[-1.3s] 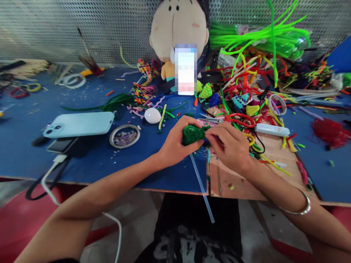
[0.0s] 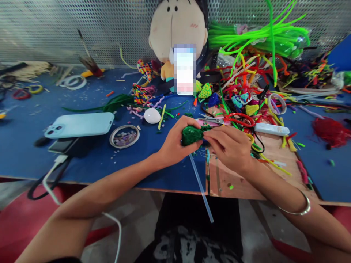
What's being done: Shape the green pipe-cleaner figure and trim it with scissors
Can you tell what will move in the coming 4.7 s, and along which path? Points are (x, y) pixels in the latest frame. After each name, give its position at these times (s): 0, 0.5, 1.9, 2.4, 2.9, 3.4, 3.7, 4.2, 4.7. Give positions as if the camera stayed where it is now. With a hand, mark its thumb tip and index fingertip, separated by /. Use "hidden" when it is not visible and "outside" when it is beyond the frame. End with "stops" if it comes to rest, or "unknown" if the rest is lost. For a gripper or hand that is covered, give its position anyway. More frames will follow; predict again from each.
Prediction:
left hand: (201, 139)/(199, 130) (196, 133)/(193, 124) (199, 136)/(196, 127) (198, 135)/(194, 125) (202, 142)/(200, 131) (200, 138)/(197, 128) (201, 137)/(197, 128) (204, 143)/(201, 133) (200, 135)/(195, 127)
right hand: (206, 135)/(203, 136) (221, 136)/(220, 142) (224, 130)/(221, 139) (206, 143)/(200, 147) (207, 134)/(205, 139) (228, 125)/(223, 136) (205, 139)/(207, 141) (206, 136)/(204, 142) (206, 145)/(208, 151)

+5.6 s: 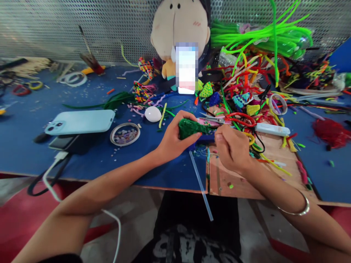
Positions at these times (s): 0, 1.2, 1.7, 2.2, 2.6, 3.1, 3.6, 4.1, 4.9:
dark green pipe-cleaner figure: (190, 129) (193, 130) (192, 132) (193, 137) (195, 136) (195, 141) (198, 140) (199, 138) (201, 138)
left hand: (201, 133)/(196, 123) (202, 136)/(198, 126) (202, 136)/(198, 127) (203, 148)/(204, 133) (201, 144)/(203, 133) (205, 148)/(208, 139) (206, 145)/(206, 138) (205, 142)/(206, 138) (206, 140)/(207, 139)
right hand: (215, 136)/(217, 147) (218, 139)/(216, 146) (206, 148)/(199, 152) (203, 141)/(202, 137) (205, 141)/(202, 140) (202, 145)/(197, 142) (210, 136)/(202, 139) (206, 136)/(202, 140) (211, 134)/(209, 138)

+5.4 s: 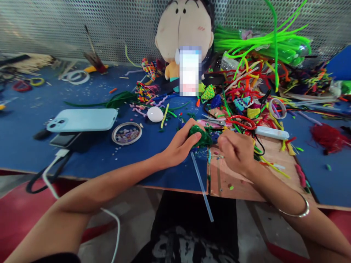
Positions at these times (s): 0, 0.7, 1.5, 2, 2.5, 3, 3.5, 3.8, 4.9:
dark green pipe-cleaner figure: (201, 135) (200, 136) (202, 141) (199, 137) (200, 137) (202, 138) (197, 133) (194, 129) (196, 140)
left hand: (202, 131)/(204, 135) (204, 137)/(206, 135) (205, 142)/(208, 141) (197, 139)/(203, 133) (204, 139)/(207, 137) (207, 141)/(207, 139) (196, 128)/(200, 132) (192, 124)/(196, 129) (195, 153)/(203, 137)
right hand: (220, 136)/(223, 151) (210, 140)/(206, 136) (242, 119)/(237, 127) (211, 141)/(208, 143) (208, 136)/(208, 141) (213, 135)/(213, 143) (221, 134)/(219, 144) (199, 147)/(204, 148) (207, 153)/(194, 146)

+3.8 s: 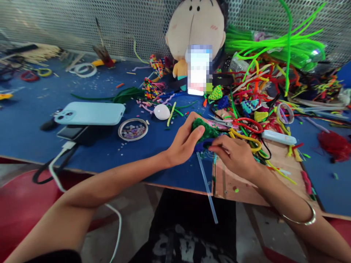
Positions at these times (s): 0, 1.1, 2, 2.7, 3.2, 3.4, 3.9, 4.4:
dark green pipe-cleaner figure: (205, 129) (207, 141) (210, 136) (210, 136) (211, 134) (213, 135) (213, 132) (213, 128)
left hand: (204, 124)/(206, 129) (207, 154)/(215, 138) (208, 147)/(216, 135) (209, 144)/(215, 133) (205, 134)/(215, 125) (208, 132)/(220, 125) (210, 136)/(214, 129) (208, 124)/(202, 124)
right hand: (209, 148)/(212, 149) (217, 154)/(205, 147) (216, 148)/(205, 142) (215, 147)/(201, 142) (219, 136)/(218, 128) (221, 131)/(220, 130) (216, 138)/(216, 128) (213, 142)/(217, 120)

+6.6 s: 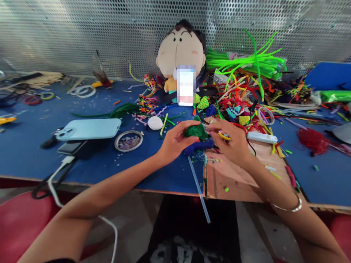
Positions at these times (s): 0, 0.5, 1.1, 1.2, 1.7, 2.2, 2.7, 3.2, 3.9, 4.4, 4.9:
dark green pipe-cleaner figure: (196, 132) (191, 128) (184, 125) (184, 124) (188, 129) (182, 134) (182, 134) (182, 136) (187, 130) (191, 133) (185, 132)
scissors with red and yellow handles: (220, 131) (220, 131) (216, 128) (215, 128) (221, 114) (196, 131) (197, 132) (199, 131) (222, 118) (208, 125) (202, 131)
left hand: (199, 139)/(200, 124) (193, 134)/(189, 123) (181, 121)/(185, 117) (181, 121)/(184, 116) (183, 130)/(188, 122) (189, 138)/(194, 129) (189, 138)/(194, 130) (188, 136)/(194, 131) (181, 127)/(189, 123) (192, 140)/(191, 129) (191, 141)/(189, 129)
right hand: (213, 132)/(205, 131) (227, 141)/(220, 136) (232, 137)/(221, 123) (231, 137)/(220, 123) (223, 124)/(223, 111) (202, 142)/(206, 127) (205, 141)/(205, 127) (203, 143)/(205, 129) (229, 127)/(227, 118) (210, 139)/(212, 123) (206, 143)/(207, 129)

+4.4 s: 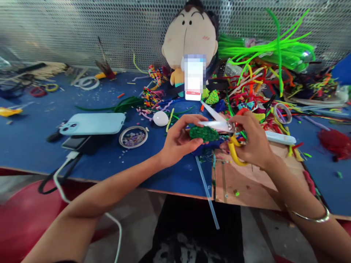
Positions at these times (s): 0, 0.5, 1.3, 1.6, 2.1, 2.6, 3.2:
dark green pipe-cleaner figure: (203, 134) (196, 132) (184, 122) stops
scissors with red and yellow handles: (230, 127) (221, 135) (228, 129) (229, 129) (229, 129) (235, 130) (227, 132)
left hand: (204, 142)/(203, 129) (203, 142)/(201, 128) (188, 126)/(187, 116) (187, 126)/(188, 116) (188, 125)/(189, 117) (187, 126)/(186, 116) (184, 127)/(185, 115)
right hand: (222, 139)/(226, 122) (217, 144)/(219, 128) (230, 132)/(232, 123) (232, 130)/(233, 122) (233, 130)/(233, 123) (228, 138)/(229, 124) (227, 138)/(229, 125)

